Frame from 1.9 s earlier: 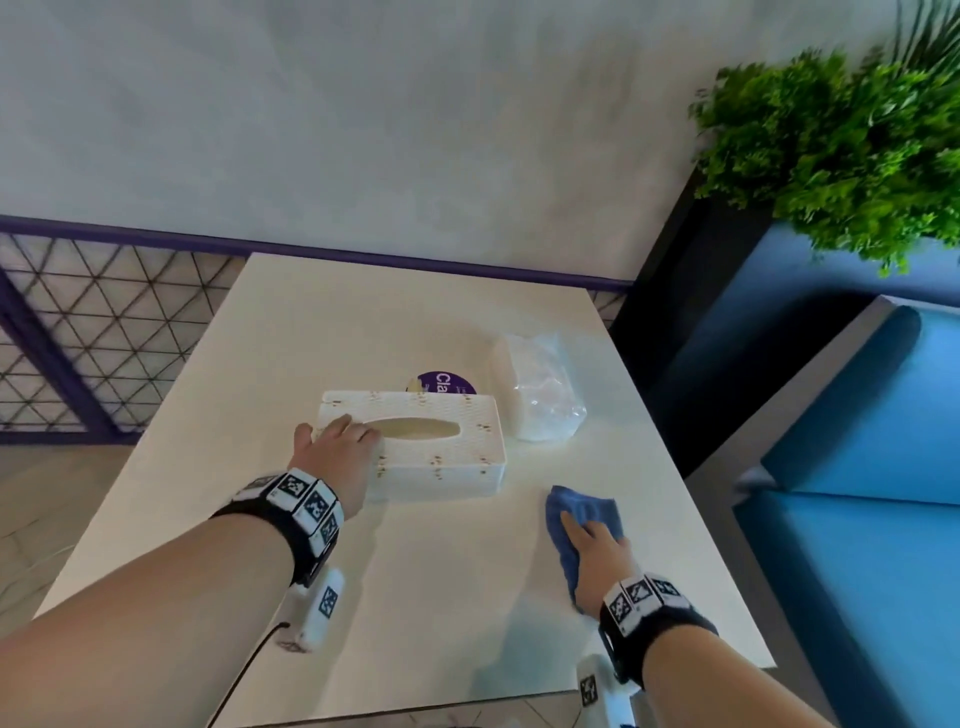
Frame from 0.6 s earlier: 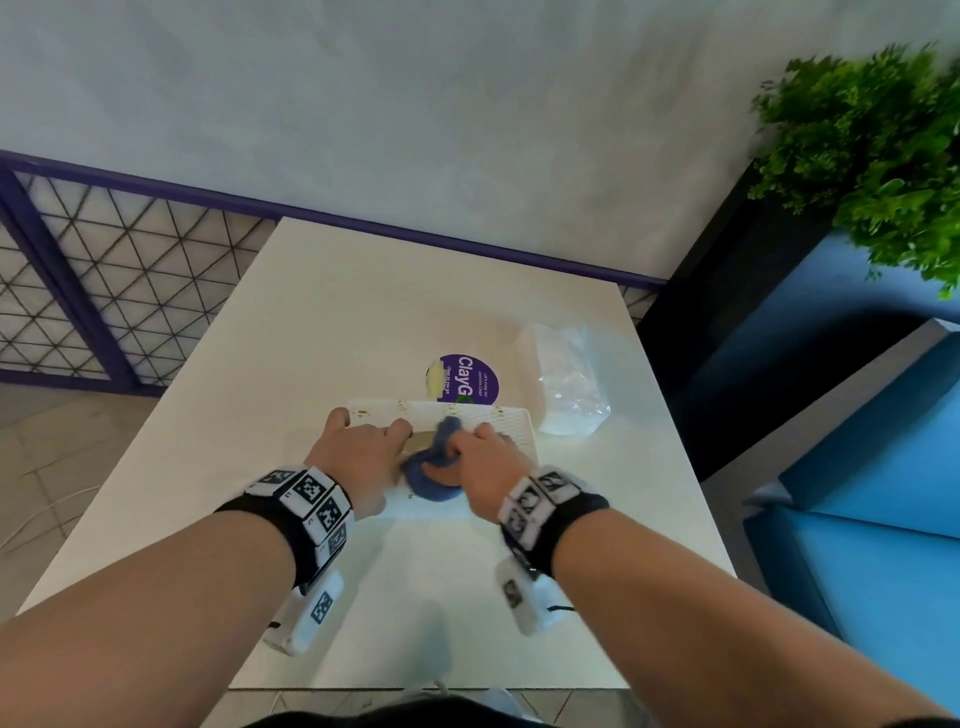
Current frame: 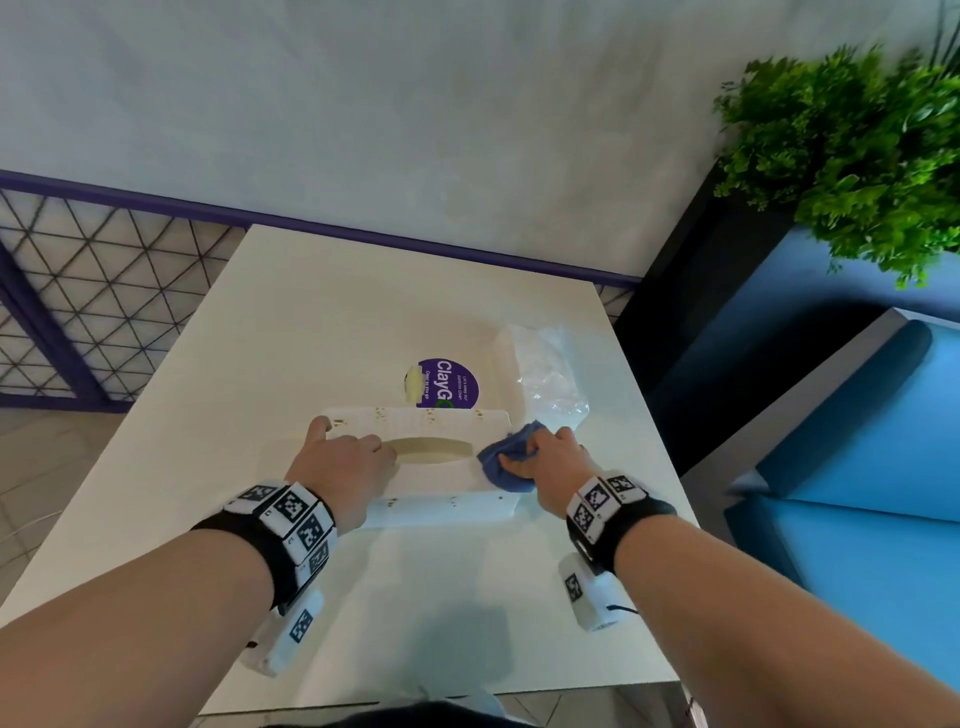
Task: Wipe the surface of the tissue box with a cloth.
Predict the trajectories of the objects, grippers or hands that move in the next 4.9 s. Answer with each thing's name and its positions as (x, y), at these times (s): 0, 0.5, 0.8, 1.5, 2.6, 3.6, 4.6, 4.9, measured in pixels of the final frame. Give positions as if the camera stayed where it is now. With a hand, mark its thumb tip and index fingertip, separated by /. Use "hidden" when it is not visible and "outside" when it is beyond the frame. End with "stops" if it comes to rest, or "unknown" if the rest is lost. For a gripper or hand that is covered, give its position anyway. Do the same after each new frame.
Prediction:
white tissue box cover: (425, 464) (389, 448) (384, 449) (382, 455) (439, 493) (443, 498) (427, 493) (426, 492)
blue cloth: (507, 458) (499, 420) (453, 453) (448, 477) (431, 506) (519, 458) (487, 434) (487, 435)
left hand: (352, 487)/(387, 459) (471, 533)/(428, 458) (455, 530)/(426, 483) (453, 552)/(433, 498) (360, 571)/(389, 480) (380, 539)/(389, 466) (390, 518)/(402, 448) (390, 515)/(405, 452)
right hand: (538, 478)/(495, 453) (537, 437)/(495, 399) (486, 481)/(463, 444) (477, 514)/(450, 478) (461, 538)/(433, 505) (543, 494)/(512, 461) (491, 481)/(486, 429) (490, 478)/(485, 428)

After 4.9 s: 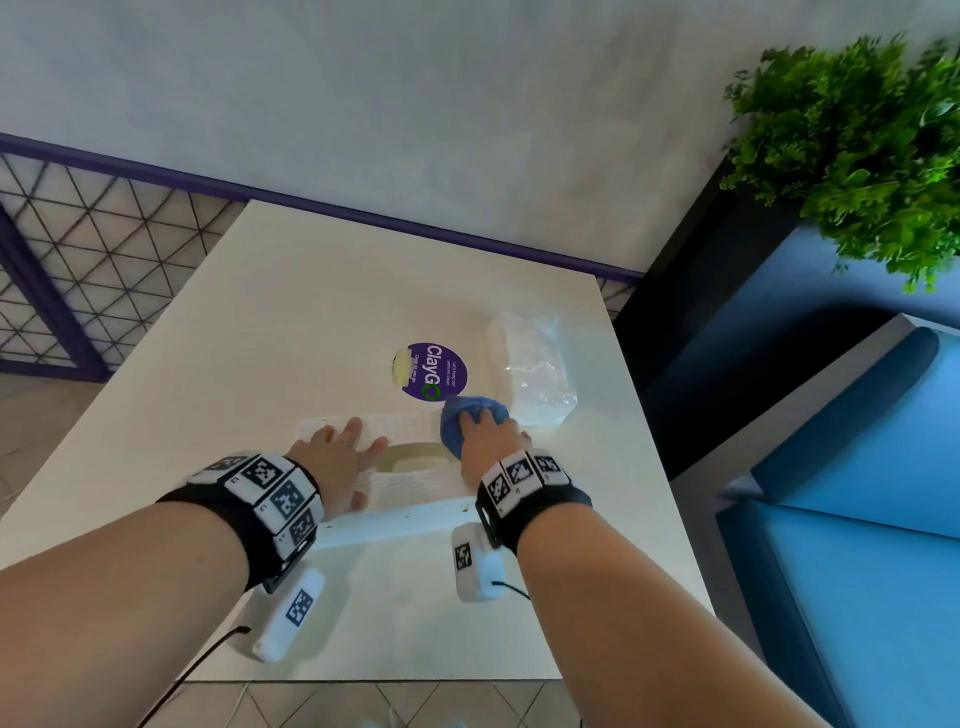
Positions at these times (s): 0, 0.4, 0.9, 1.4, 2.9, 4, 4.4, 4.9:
white tissue box cover: (402, 474) (401, 473) (409, 472) (403, 472) (422, 439) (437, 419) (436, 374) (371, 313)
blue cloth: (470, 420) (473, 412) (489, 451) (473, 438) (479, 377) (524, 367) (491, 417) (535, 370)
left hand: (363, 495)/(384, 433) (359, 494)/(384, 433) (360, 492)/(382, 432) (362, 488)/(381, 431) (433, 375)/(447, 346) (419, 403)/(456, 375) (423, 423)/(441, 361) (357, 395)/(375, 303)
right hand: (469, 463)/(468, 414) (464, 450)/(472, 413) (507, 470)/(504, 458) (476, 482)/(463, 440) (466, 362)/(493, 326) (537, 320)/(566, 306) (496, 354)/(526, 366) (585, 332)/(564, 330)

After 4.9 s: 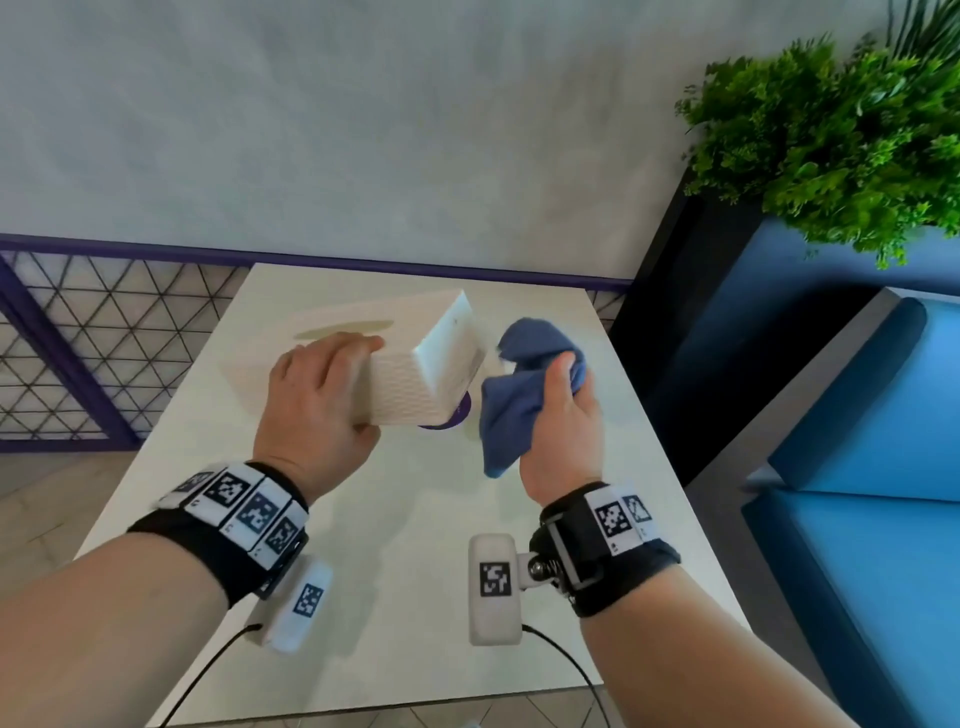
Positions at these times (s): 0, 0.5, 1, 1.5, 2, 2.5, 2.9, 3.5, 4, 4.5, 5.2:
white tissue box cover: (367, 357) (390, 382) (393, 386) (424, 357) (385, 345) (396, 370) (400, 370) (404, 370) (413, 380) (425, 359) (404, 378)
blue cloth: (519, 390) (456, 372) (468, 393) (460, 421) (466, 384) (490, 345) (447, 361) (509, 350) (510, 368) (417, 359) (516, 377)
left hand: (363, 433)/(370, 348) (385, 424)/(380, 358) (371, 432)/(369, 362) (400, 465)/(409, 339) (321, 408)/(315, 337) (363, 427)/(326, 350) (363, 423)/(331, 350) (352, 432)/(318, 352) (372, 438)/(347, 352) (392, 425)/(361, 356) (349, 442)/(322, 350)
right hand: (559, 350)/(540, 351) (478, 314)/(487, 285) (496, 332)/(475, 341) (440, 359)/(460, 374) (483, 328)/(472, 324) (483, 307)/(489, 280) (433, 333)/(440, 294) (506, 336)/(507, 321) (509, 338)/(515, 310) (421, 369)/(409, 320) (514, 359)/(515, 323)

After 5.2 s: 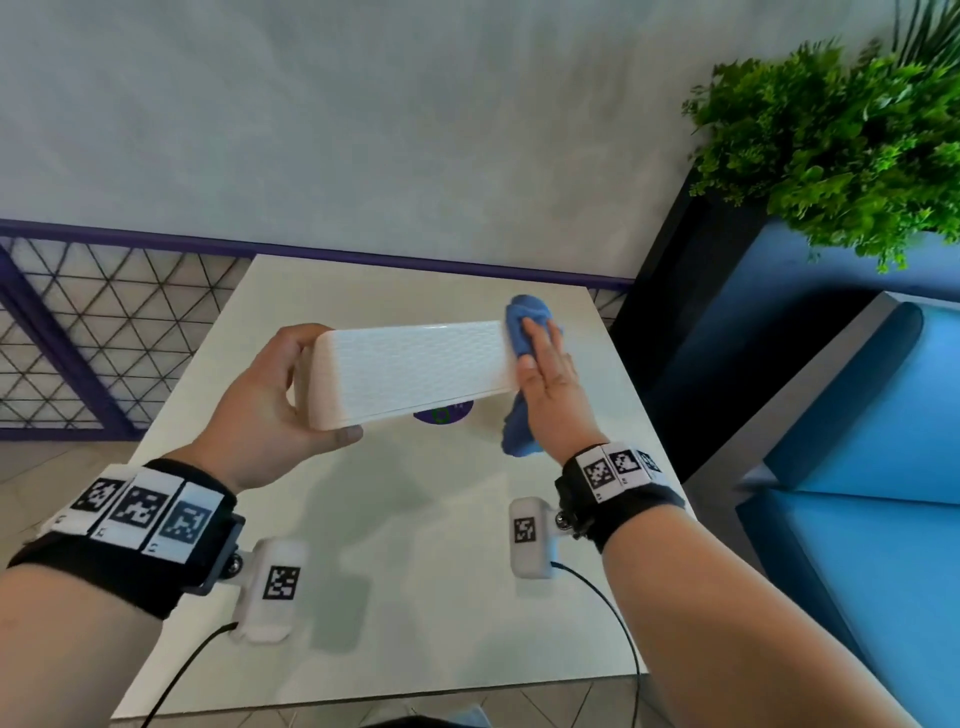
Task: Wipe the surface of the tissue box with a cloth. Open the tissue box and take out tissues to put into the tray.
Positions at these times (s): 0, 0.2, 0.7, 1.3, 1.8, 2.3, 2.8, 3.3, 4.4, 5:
white tissue box cover: (415, 371) (406, 369) (396, 385) (406, 376) (373, 384) (398, 432) (365, 468) (385, 455) (369, 445) (363, 447)
blue cloth: (523, 372) (535, 377) (540, 376) (496, 391) (439, 392) (542, 478) (556, 566) (559, 523) hidden hidden
white ribbed base tray: hidden hidden (415, 427) (442, 368) (450, 398) (456, 424) hidden hidden hidden hidden
left hand: (360, 434)/(336, 341) (343, 441)/(313, 340) (331, 452)/(282, 325) (389, 433)/(364, 352) (390, 424)/(362, 352) (381, 481)/(386, 411) (408, 507)/(419, 465) (385, 548)/(422, 489) (380, 534)/(384, 522) (382, 536)/(389, 512)
right hand: (523, 355)/(523, 319) (519, 371)/(542, 312) (506, 412)/(530, 314) (499, 364)/(498, 319) (424, 362)/(406, 316) (548, 436)/(528, 422) (576, 570)/(566, 516) (549, 563)/(544, 496) (411, 498)/(373, 394) (411, 496)/(369, 398)

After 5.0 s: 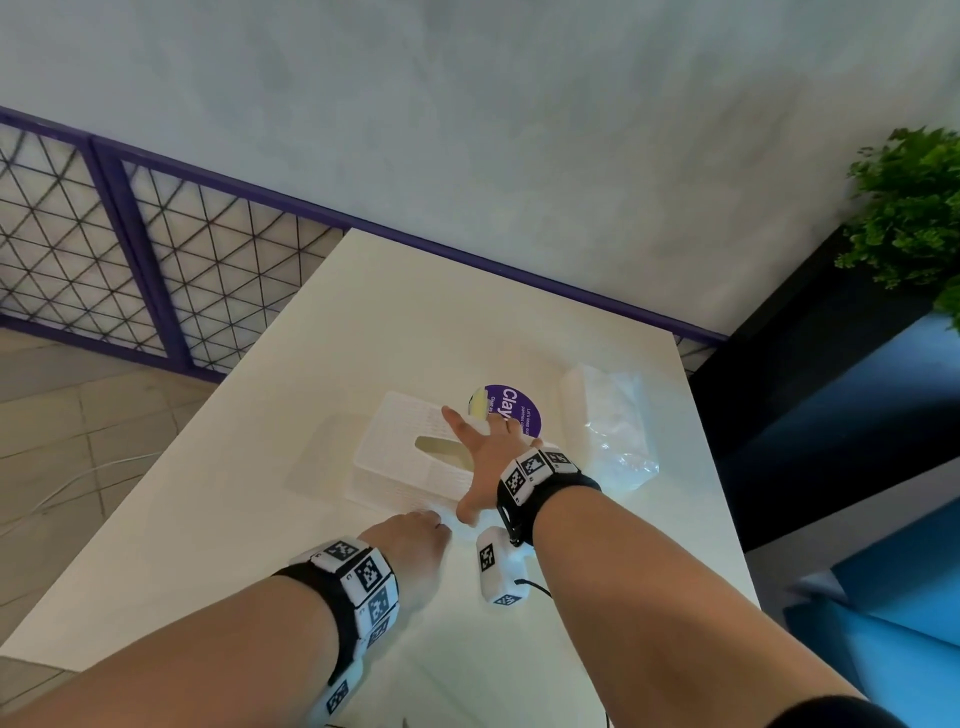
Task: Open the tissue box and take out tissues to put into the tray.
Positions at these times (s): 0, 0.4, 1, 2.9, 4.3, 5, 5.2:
white tissue box cover: (430, 458) (429, 466) hidden (448, 365) stops
clear plastic tissue pack: (612, 428) (612, 428) hidden hidden (287, 548) stops

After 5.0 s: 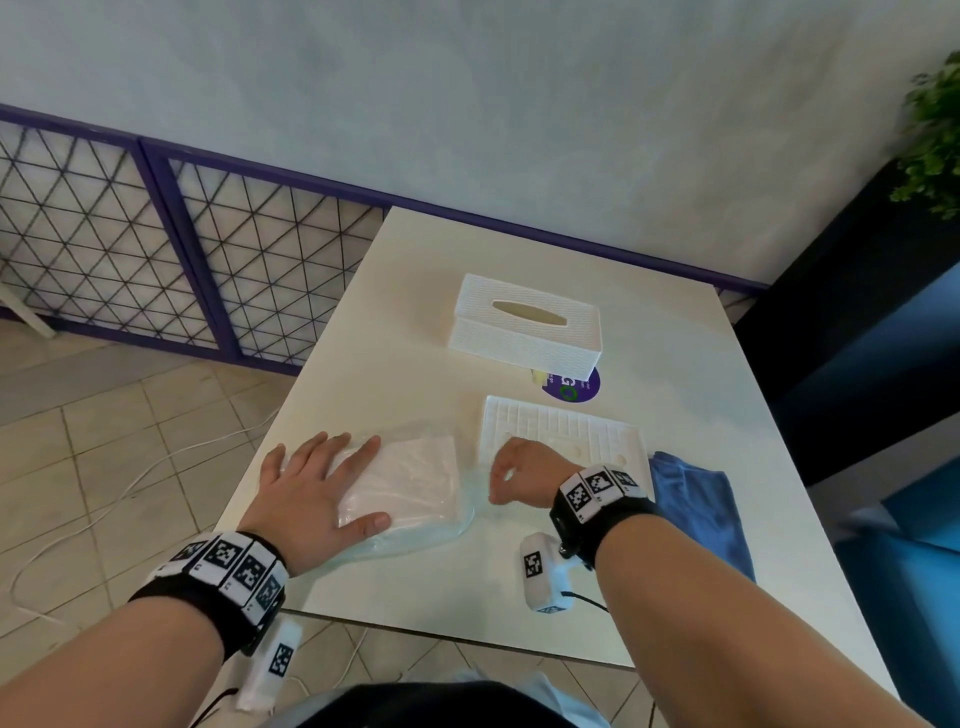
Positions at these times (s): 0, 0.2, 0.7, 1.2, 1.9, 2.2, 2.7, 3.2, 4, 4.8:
clear plastic tissue pack: (393, 492) (397, 492) (392, 493) (390, 491) (380, 486) (359, 453) (327, 454) (327, 454) (327, 454) (362, 445)
stack of white tissues: hidden hidden hidden hidden (424, 440) (496, 363) (580, 465) (564, 535) (576, 436) (581, 443)
left hand: (387, 511)/(372, 432) (385, 517)/(368, 437) (385, 521)/(371, 445) (385, 517)/(367, 443) (375, 545)/(352, 429) (349, 486)/(316, 404) (517, 446)/(480, 412) (494, 538)/(503, 500) (527, 419)/(494, 390) (370, 494)/(318, 413)
right hand: (489, 494)/(497, 497) (519, 447)/(511, 445) (435, 468)/(469, 479) (434, 459)/(445, 457) (428, 433)/(444, 433) (540, 335)/(550, 335) (636, 459)/(636, 441) (615, 575)/(617, 529) (629, 437)/(652, 421) (411, 388)/(397, 367)

